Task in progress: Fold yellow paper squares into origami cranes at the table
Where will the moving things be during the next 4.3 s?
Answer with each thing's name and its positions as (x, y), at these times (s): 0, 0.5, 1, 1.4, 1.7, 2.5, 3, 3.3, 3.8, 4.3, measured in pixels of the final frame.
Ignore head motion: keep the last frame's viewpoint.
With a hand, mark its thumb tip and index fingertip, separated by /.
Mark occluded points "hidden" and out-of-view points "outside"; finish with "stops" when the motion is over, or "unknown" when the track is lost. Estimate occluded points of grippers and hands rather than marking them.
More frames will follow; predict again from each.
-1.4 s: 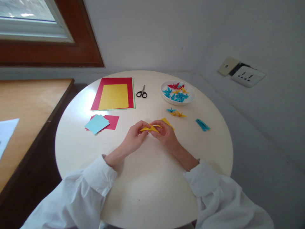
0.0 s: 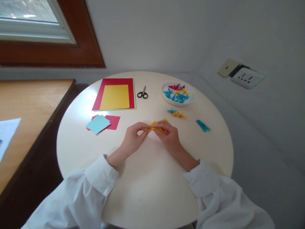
left hand: (150, 129)/(151, 129) (151, 129)/(151, 128) (149, 128)/(150, 127) (150, 128)/(146, 126) (149, 129)/(147, 128) (151, 129)/(151, 129) (151, 129)/(151, 130) (152, 129)/(151, 130) (151, 130)/(151, 131) (150, 128)/(148, 128)

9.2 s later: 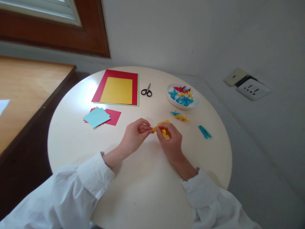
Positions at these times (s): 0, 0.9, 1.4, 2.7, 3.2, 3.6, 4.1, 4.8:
partly folded yellow origami paper: (160, 131) (159, 131) (158, 132) (149, 128) (149, 128) (145, 128) stops

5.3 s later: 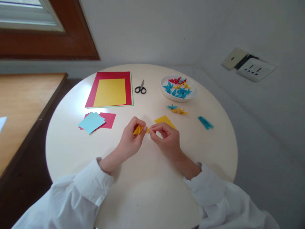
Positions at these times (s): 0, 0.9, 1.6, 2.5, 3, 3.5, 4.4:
partly folded yellow origami paper: (140, 130) (140, 130) (140, 130) (139, 129) (139, 129) (140, 129) (144, 125)
right hand: (150, 131)/(152, 133) (149, 131)/(151, 133) (149, 131)/(151, 133) (150, 127)/(154, 126) (150, 126)/(154, 127) (149, 129)/(153, 127) (152, 127)/(152, 129)

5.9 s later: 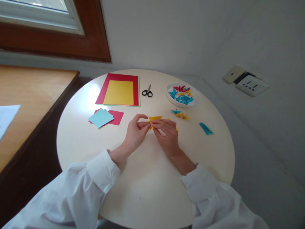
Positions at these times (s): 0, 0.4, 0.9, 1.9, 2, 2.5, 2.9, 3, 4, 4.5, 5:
partly folded yellow origami paper: (154, 121) (154, 121) (155, 124) (156, 125) (155, 125) (155, 126) (154, 128) (154, 129) (152, 125) (153, 127) (155, 129)
left hand: (153, 124)/(148, 120) (152, 124)/(148, 120) (153, 122)/(147, 119) (155, 126)/(152, 119) (155, 126)/(151, 119) (155, 125)/(150, 122) (158, 125)/(156, 127) (158, 125)/(156, 127) (153, 121)/(150, 124) (153, 123)/(151, 124) (156, 125)/(154, 128)
right hand: (154, 126)/(149, 127) (153, 126)/(149, 127) (153, 128)/(148, 130) (158, 127)/(158, 126) (157, 127)/(157, 128) (157, 127)/(157, 128) (156, 128)/(157, 130) (156, 128)/(156, 130) (156, 126)/(160, 126) (153, 127)/(154, 129) (151, 129)/(151, 130)

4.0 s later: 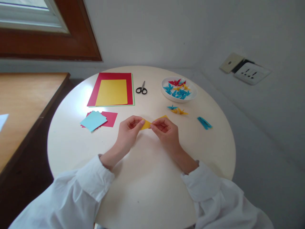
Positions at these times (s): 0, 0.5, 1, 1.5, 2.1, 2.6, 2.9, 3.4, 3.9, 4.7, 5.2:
partly folded yellow origami paper: (146, 125) (147, 126) (150, 128) (149, 128) (152, 125) (152, 126) (149, 129) (150, 131) (158, 125) (153, 122) (154, 122)
left hand: (146, 120)/(144, 123) (147, 122)/(145, 124) (150, 125)/(148, 128) (150, 124)/(149, 127) (147, 125)/(146, 129) (150, 128)/(149, 132) (152, 129)/(151, 132) (153, 130)/(150, 135) (151, 124)/(150, 129) (147, 122)/(146, 126) (148, 123)/(146, 129)
right hand: (150, 125)/(154, 125) (147, 126)/(149, 128) (146, 129)/(147, 130) (145, 129)/(147, 131) (151, 123)/(151, 126) (152, 122)/(152, 124) (151, 124)/(152, 127) (150, 125)/(152, 129) (159, 118)/(159, 122) (151, 128)/(152, 114) (154, 128)/(154, 118)

